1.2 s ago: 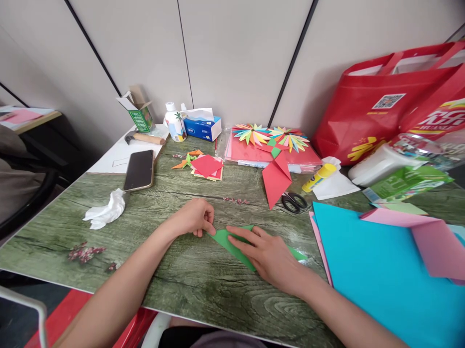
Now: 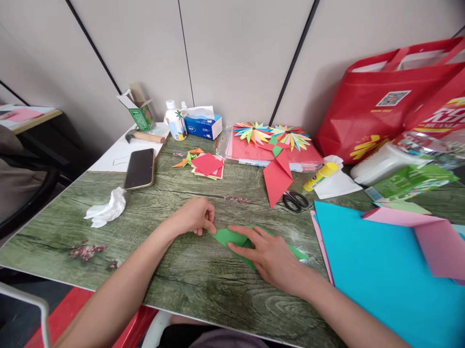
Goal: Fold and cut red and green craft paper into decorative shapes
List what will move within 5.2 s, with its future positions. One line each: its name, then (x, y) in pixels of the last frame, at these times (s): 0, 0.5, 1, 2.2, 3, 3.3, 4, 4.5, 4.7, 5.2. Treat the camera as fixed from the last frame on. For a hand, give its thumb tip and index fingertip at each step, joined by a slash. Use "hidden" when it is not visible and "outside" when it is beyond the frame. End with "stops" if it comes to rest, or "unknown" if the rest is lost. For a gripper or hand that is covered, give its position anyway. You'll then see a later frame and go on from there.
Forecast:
folded green paper: (235, 240) (235, 239) (235, 239) (239, 240) (241, 241) (240, 247) (249, 259) (249, 245) (249, 248) (245, 245)
left hand: (218, 233)/(210, 228) (217, 233)/(210, 228) (216, 233)/(207, 226) (226, 239)/(224, 237) (232, 247)/(226, 239) (228, 243)/(229, 239) (226, 241)/(228, 234) (226, 241)/(236, 232) (228, 245)/(241, 234) (226, 244)/(227, 228)
right hand: (251, 253)/(227, 247) (252, 254)/(228, 248) (252, 254)/(229, 248) (252, 254)/(229, 248) (252, 257)/(234, 250) (250, 253)/(236, 245) (233, 228)/(236, 224) (256, 217)/(257, 217) (249, 223)/(253, 219) (248, 221)/(252, 222)

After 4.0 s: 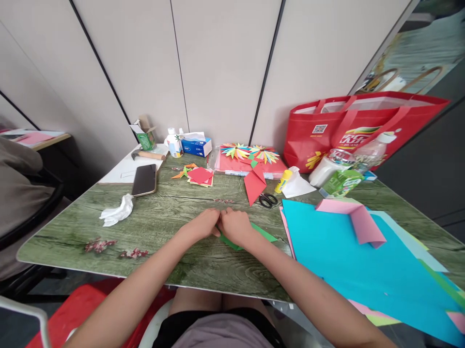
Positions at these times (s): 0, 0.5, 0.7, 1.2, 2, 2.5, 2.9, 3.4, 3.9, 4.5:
folded green paper: (234, 245) (234, 234) (233, 235) (231, 234) (233, 234) (235, 241) (240, 245) (238, 208) (224, 182) (221, 172)
black-handled scissors: (265, 200) (265, 200) (265, 200) (265, 200) (265, 200) (265, 200) (265, 200) (263, 192) (269, 204) (239, 210)
left hand: (216, 233)/(218, 226) (216, 231)/(224, 224) (217, 233)/(228, 224) (216, 232)/(217, 222) (223, 226)/(220, 217) (232, 227)/(229, 222) (234, 233)/(228, 229) (231, 204)/(223, 211) (222, 193)/(223, 185) (224, 189)/(221, 185)
right hand: (221, 220)/(224, 219) (238, 212)/(240, 213) (233, 216)/(237, 214) (233, 215)/(236, 217) (234, 217)/(235, 216) (232, 224)/(233, 219) (235, 226)/(237, 226) (261, 194)/(259, 196) (277, 204)/(273, 200) (233, 215)/(229, 207)

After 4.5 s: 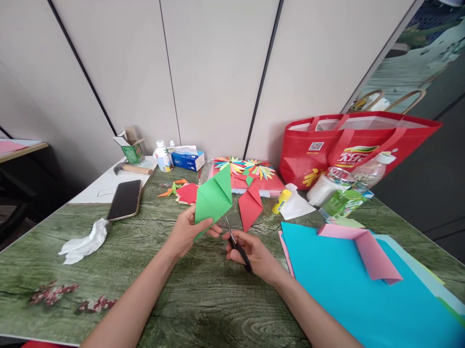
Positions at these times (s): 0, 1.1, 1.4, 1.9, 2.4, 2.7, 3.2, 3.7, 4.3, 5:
folded green paper: (214, 197) (224, 203) (228, 205) (237, 199) (236, 201) (235, 201) (235, 202) (235, 203) (234, 203) (232, 208)
black-handled scissors: (235, 245) (236, 248) (240, 250) (245, 244) (243, 244) stops
left hand: (217, 220)/(214, 213) (223, 226)/(219, 221) (225, 229)/(224, 226) (237, 220)/(236, 230) (234, 224)/(233, 235) (234, 225)/(233, 235) (234, 225)/(232, 233) (233, 224)/(232, 233) (233, 224)/(232, 234) (228, 219)/(229, 228)
right hand: (228, 255)/(224, 241) (227, 257)/(223, 243) (232, 260)/(227, 246) (240, 249)/(232, 240) (240, 252)/(231, 243) (238, 256)/(229, 241) (234, 260)/(232, 247) (234, 255)/(226, 244) stops

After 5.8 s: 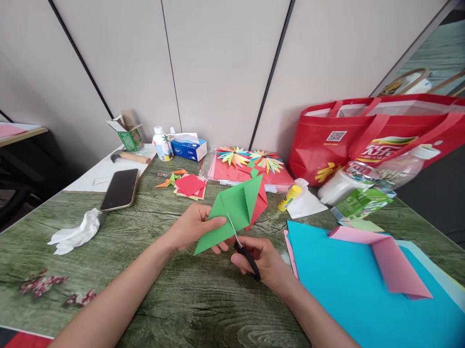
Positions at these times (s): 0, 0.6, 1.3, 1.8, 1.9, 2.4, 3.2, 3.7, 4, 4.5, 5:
folded green paper: (232, 210) (231, 210) (232, 211) (234, 219) (234, 219) (234, 220) (230, 222) (234, 225) (234, 226) stops
left hand: (230, 222)/(230, 232) (231, 221)/(230, 232) (227, 216)/(223, 225) (230, 221)/(225, 232) (230, 221)/(225, 232) (231, 223)/(228, 232) (226, 212)/(215, 226) (227, 216)/(220, 230) stops
right hand: (230, 258)/(223, 249) (234, 258)/(224, 252) (230, 258)/(231, 245) (230, 261)/(233, 246) (230, 262)/(234, 246) (228, 256)/(236, 249) (229, 257)/(239, 249) (228, 266)/(233, 243) (228, 265)/(232, 244) (228, 266)/(234, 247) (230, 264)/(236, 249)

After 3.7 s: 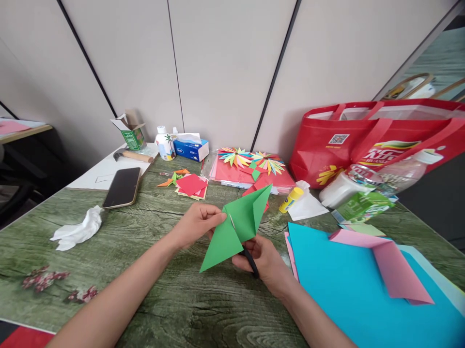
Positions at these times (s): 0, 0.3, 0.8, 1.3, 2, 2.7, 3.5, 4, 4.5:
folded green paper: (235, 225) (236, 226) (236, 228) (235, 229) (234, 231) (238, 233) (236, 235) (233, 237) (234, 225)
black-handled scissors: (245, 251) (246, 251) (245, 251) (247, 252) (247, 247) (245, 245) (244, 245) (242, 244) (234, 256)
left hand: (228, 216)/(221, 229) (228, 217)/(219, 232) (229, 217)/(222, 232) (230, 217)/(221, 232) (229, 214)/(221, 231) (230, 217)/(221, 235) (228, 218)/(220, 236) (227, 220)/(219, 235) (206, 207)/(207, 208)
right hand: (229, 266)/(234, 243) (229, 265)/(233, 244) (229, 265)/(235, 247) (231, 264)/(237, 249) (236, 263)/(231, 240) (235, 258)/(237, 240) (237, 259)/(243, 250) (234, 256)/(244, 251) (232, 274)/(233, 259)

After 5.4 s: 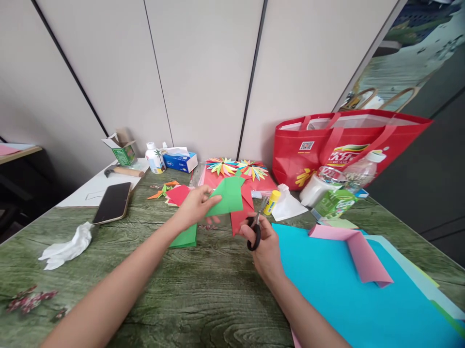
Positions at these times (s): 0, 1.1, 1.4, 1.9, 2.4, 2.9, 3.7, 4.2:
folded green paper: (227, 195) (221, 224) (200, 204) (210, 211) (211, 212) (210, 213) (211, 216) (212, 221)
black-handled scissors: (256, 224) (246, 230) (228, 246) (226, 249) stops
left hand: (225, 201)/(219, 203) (230, 236)/(229, 247) (210, 215)/(213, 225) (216, 227)/(215, 238) (215, 228)/(215, 239) (215, 229)/(214, 240) (216, 229)/(215, 244) (218, 232)/(217, 248)
right hand: (242, 228)/(248, 218) (229, 236)/(237, 226) (217, 257)/(216, 238) (215, 261)/(211, 241) (214, 262)/(213, 248) (213, 261)/(216, 253) (212, 265)/(215, 251) (212, 265)/(220, 254)

